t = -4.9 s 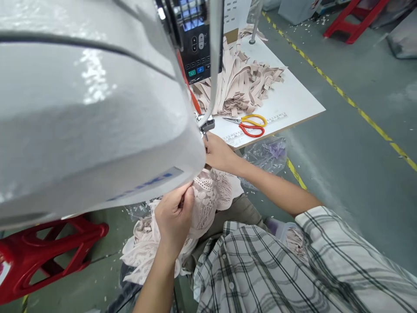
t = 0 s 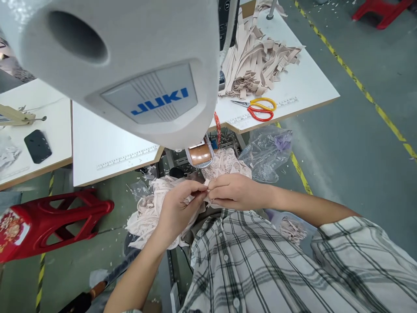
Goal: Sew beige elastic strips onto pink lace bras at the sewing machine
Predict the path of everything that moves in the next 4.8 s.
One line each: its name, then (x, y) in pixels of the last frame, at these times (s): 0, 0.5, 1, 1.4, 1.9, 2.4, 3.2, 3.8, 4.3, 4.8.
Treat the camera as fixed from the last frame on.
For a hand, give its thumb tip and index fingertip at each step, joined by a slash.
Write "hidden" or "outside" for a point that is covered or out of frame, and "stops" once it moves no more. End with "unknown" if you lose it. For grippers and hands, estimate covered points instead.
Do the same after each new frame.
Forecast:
pink lace bra: (220, 172) (219, 169) (215, 169) (215, 184) (215, 182) (214, 183) (207, 170) (210, 167) (215, 162) (214, 159)
beige elastic strip: (207, 186) (207, 182) (204, 180) (214, 171) (217, 173) (214, 169) (204, 150) (208, 150) hidden hidden
left hand: (204, 192)/(208, 192) (206, 180)/(205, 182) (202, 178)/(206, 178) (206, 181)/(210, 180) (208, 181)/(212, 181) (208, 173)/(207, 184) (187, 165)/(196, 156) (193, 165)/(201, 152) (197, 163)/(201, 151) (195, 160)/(199, 152)
right hand: (212, 202)/(211, 204) (209, 191)/(207, 194) (209, 182)/(206, 186) (211, 171)/(213, 177) (215, 178)/(218, 186) (213, 172)/(211, 176) (204, 153)/(197, 149) (211, 158)/(207, 143) (211, 147)/(200, 137) (207, 138)/(193, 137)

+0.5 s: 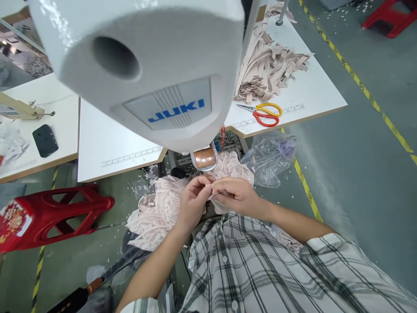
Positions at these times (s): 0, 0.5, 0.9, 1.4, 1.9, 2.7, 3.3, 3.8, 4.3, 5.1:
pink lace bra: (223, 174) (219, 173) (219, 188) (220, 187) (218, 187) (212, 174) (215, 171) (220, 167) (219, 164) (224, 161)
beige elastic strip: (211, 186) (208, 183) (218, 176) (221, 177) (219, 173) (209, 154) (213, 154) hidden hidden hidden
left hand: (210, 184)/(209, 186) (206, 181)/(210, 182) (210, 186)/(214, 184) (212, 185)/(216, 185) (212, 177)/(211, 188) (192, 168)/(201, 159) (198, 168)/(206, 156) (202, 166)/(206, 155) (200, 164)/(204, 156) (203, 160)/(206, 156)
right hand: (212, 196)/(211, 198) (213, 187)/(209, 190) (216, 176)/(217, 181) (220, 183)/(222, 191) (217, 177)/(215, 180) (210, 157)/(203, 153) (215, 162)/(213, 147) (217, 151)/(205, 141) (213, 142)/(199, 140) (219, 140)/(205, 138)

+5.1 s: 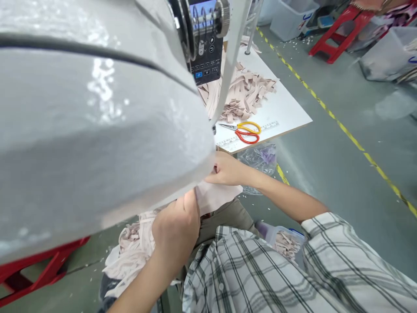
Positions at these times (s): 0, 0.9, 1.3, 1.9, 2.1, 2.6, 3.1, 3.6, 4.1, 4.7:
pink lace bra: (212, 197) (201, 204) (183, 254) (176, 242) (182, 241) (202, 231) (227, 231) (195, 239) (189, 238) (186, 237)
red and yellow scissors: (244, 131) (244, 131) (244, 131) (244, 131) (244, 131) (244, 131) (248, 145) (222, 223) (222, 226) (204, 224)
beige elastic strip: hidden hidden (170, 232) (179, 222) (177, 223) (189, 208) (197, 220) (188, 223) (182, 224) (177, 219)
left hand: (188, 199)/(192, 192) (175, 206)/(178, 203) (155, 249)/(168, 242) (170, 223)/(176, 228) (172, 225)/(178, 226) (190, 215)/(190, 227) (203, 231)/(199, 224) (187, 224)/(193, 225) (178, 218)/(181, 227) (176, 217)/(180, 223)
right hand: (204, 174)/(189, 172) (205, 184)/(204, 179) (176, 291)/(185, 277) (176, 235)/(177, 234) (184, 228)/(180, 221) (199, 212)/(194, 213) (261, 141)/(260, 143) (224, 235)/(215, 222) (221, 238)/(213, 223) (204, 234)/(196, 221)

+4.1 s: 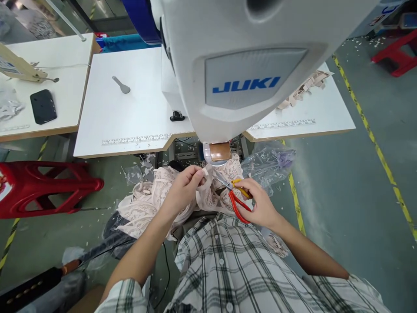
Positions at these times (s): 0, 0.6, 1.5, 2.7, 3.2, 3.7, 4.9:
pink lace bra: (210, 190) (206, 189) (219, 189) (233, 161) (235, 160) (235, 160) (238, 164)
red and yellow scissors: (236, 195) (219, 189) (274, 116) (279, 116) stops
beige elastic strip: (207, 177) (202, 172) (204, 162) hidden hidden hidden (222, 149)
left hand: (204, 170)/(204, 180) (202, 170)/(202, 177) (202, 170)/(202, 172) (218, 154)/(219, 149) (218, 154)/(219, 150) (219, 155)/(219, 149) (224, 162)/(226, 158)
right hand: (236, 202)/(232, 187) (219, 195)/(215, 181) (274, 125)/(273, 118) (225, 125)/(225, 124) (226, 124)/(227, 125) (224, 125)/(224, 125) (230, 128)/(229, 128)

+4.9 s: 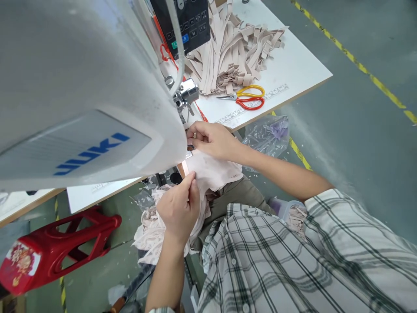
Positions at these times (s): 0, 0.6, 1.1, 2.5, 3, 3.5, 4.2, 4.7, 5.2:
pink lace bra: (210, 176) (206, 177) (210, 186) (216, 185) (239, 200) (238, 199) (212, 218) (212, 205) (200, 195)
beige elastic strip: (187, 167) (185, 169) (198, 157) hidden hidden hidden hidden hidden hidden
beige elastic strip: hidden hidden hidden hidden hidden hidden (209, 194) (206, 183) (192, 165)
left hand: (192, 181)/(194, 174) (188, 185)/(192, 178) (188, 192)/(193, 184) (190, 190)/(180, 185) (243, 202)/(232, 215) (214, 195)/(216, 196) (206, 204)/(199, 221) (209, 203)/(209, 205) (184, 179)/(189, 168)
right hand: (189, 142)/(188, 141) (190, 144)/(191, 144) (201, 153)/(203, 156) (266, 194)/(265, 198) (215, 69)/(219, 71) (215, 52)/(215, 64) (208, 216)/(203, 215) (201, 196)/(200, 192) (183, 145)/(193, 146)

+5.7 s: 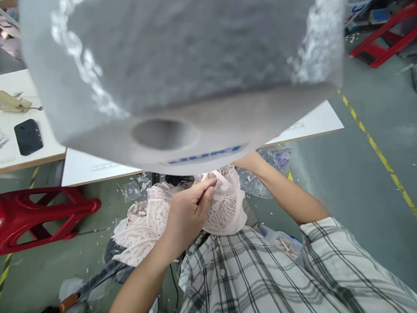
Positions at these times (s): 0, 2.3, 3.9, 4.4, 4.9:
pink lace bra: (220, 204) (222, 197) (221, 186) (223, 186) (226, 186)
left hand: (210, 187)/(217, 179) (206, 180)/(211, 175) (227, 190)/(219, 170) (224, 188)/(221, 169) (223, 189)/(223, 168)
right hand: (210, 151)/(220, 152) (207, 146)/(211, 148) (212, 145)/(216, 147) unknown

